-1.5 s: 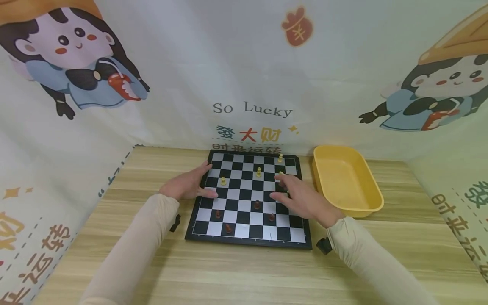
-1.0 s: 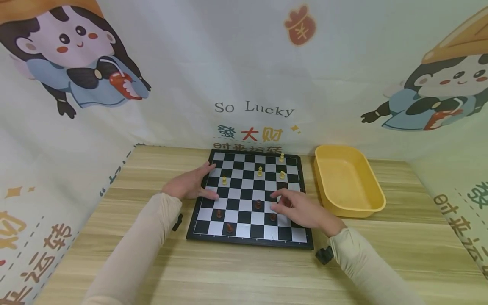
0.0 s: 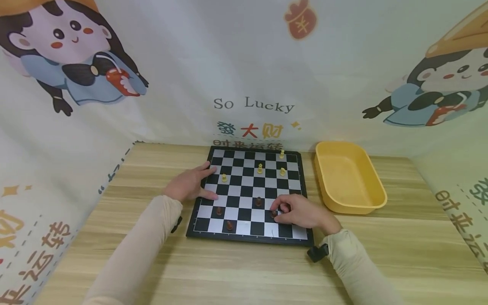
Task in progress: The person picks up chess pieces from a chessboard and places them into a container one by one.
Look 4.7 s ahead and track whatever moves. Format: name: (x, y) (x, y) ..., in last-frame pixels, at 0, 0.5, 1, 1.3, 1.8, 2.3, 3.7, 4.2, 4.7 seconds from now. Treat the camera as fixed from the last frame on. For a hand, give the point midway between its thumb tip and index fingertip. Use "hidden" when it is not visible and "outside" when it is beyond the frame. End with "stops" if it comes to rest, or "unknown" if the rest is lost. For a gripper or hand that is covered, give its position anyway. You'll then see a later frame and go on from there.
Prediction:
dark brown chess piece: (274, 213) (274, 214) (273, 213) (273, 213) (280, 198) (292, 189) (337, 176) (344, 177) (334, 198)
right hand: (266, 211) (265, 212) (264, 212) (264, 211) (270, 197) (282, 188) (323, 174) (329, 176) (333, 174)

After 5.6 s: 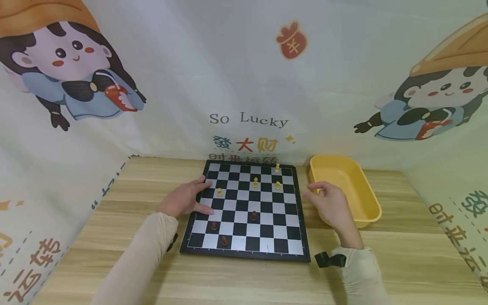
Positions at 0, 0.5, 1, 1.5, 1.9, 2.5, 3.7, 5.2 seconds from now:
dark brown chess piece: (253, 216) (253, 216) (253, 216) (253, 216) (253, 216) (255, 216) (256, 214) (272, 200)
right hand: (295, 187) (274, 192) (256, 202) (248, 206) (245, 209) (246, 212) (247, 212) (263, 201)

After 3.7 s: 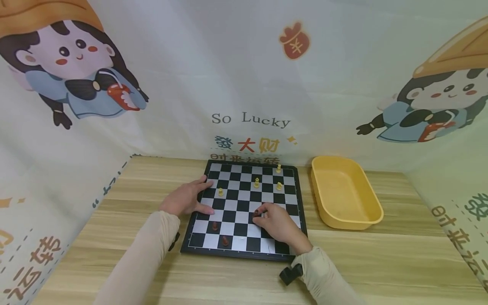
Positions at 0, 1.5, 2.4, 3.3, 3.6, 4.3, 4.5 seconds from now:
dark brown chess piece: (257, 214) (274, 201) (304, 188) (338, 185) (343, 188) (331, 212) (331, 212)
right hand: (248, 213) (264, 201) (293, 187) (321, 185) (327, 188) stops

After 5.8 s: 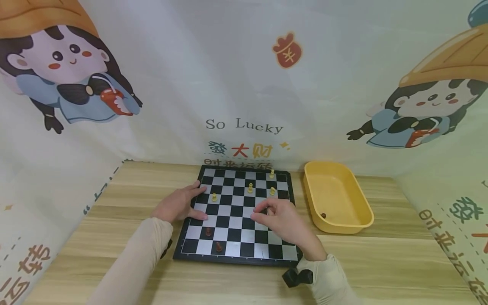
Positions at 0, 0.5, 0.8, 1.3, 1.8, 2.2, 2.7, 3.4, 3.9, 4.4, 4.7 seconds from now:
dark brown chess piece: (219, 246) (219, 246) (219, 246) (219, 246) (219, 246) (220, 247) (220, 245) (223, 239) (241, 217) (259, 202) (268, 196)
right hand: (247, 211) (227, 221) (219, 227) (212, 238) (212, 244) (214, 243) (214, 242) (216, 237) (235, 215) (251, 202) (261, 197)

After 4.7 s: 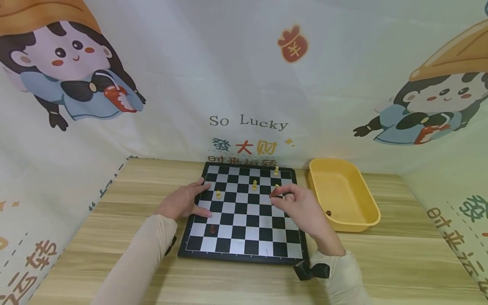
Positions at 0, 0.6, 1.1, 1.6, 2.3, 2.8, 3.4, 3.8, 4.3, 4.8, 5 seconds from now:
dark brown chess piece: (273, 195) (293, 185) (320, 180) (338, 184) (340, 178) stops
right hand: (265, 195) (284, 186) (307, 181) (324, 183) (330, 183) (324, 181) (298, 182) (273, 186) (243, 196) (219, 213) (213, 219)

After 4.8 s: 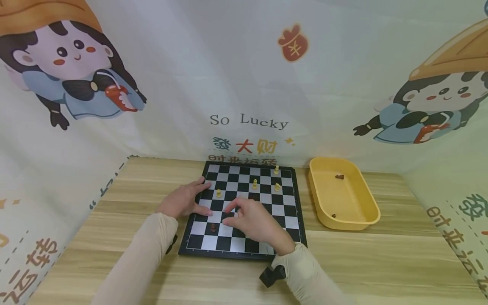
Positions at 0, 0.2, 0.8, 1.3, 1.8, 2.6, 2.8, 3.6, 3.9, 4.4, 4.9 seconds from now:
dark brown chess piece: (213, 227) (213, 227) (213, 227) (213, 227) (214, 228) (214, 228) (215, 227) (233, 209) (245, 199) (267, 188) (289, 181)
right hand: (220, 212) (213, 218) (208, 224) (209, 224) (210, 225) (210, 224) (210, 224) (227, 206) (238, 197) (259, 187) (280, 181)

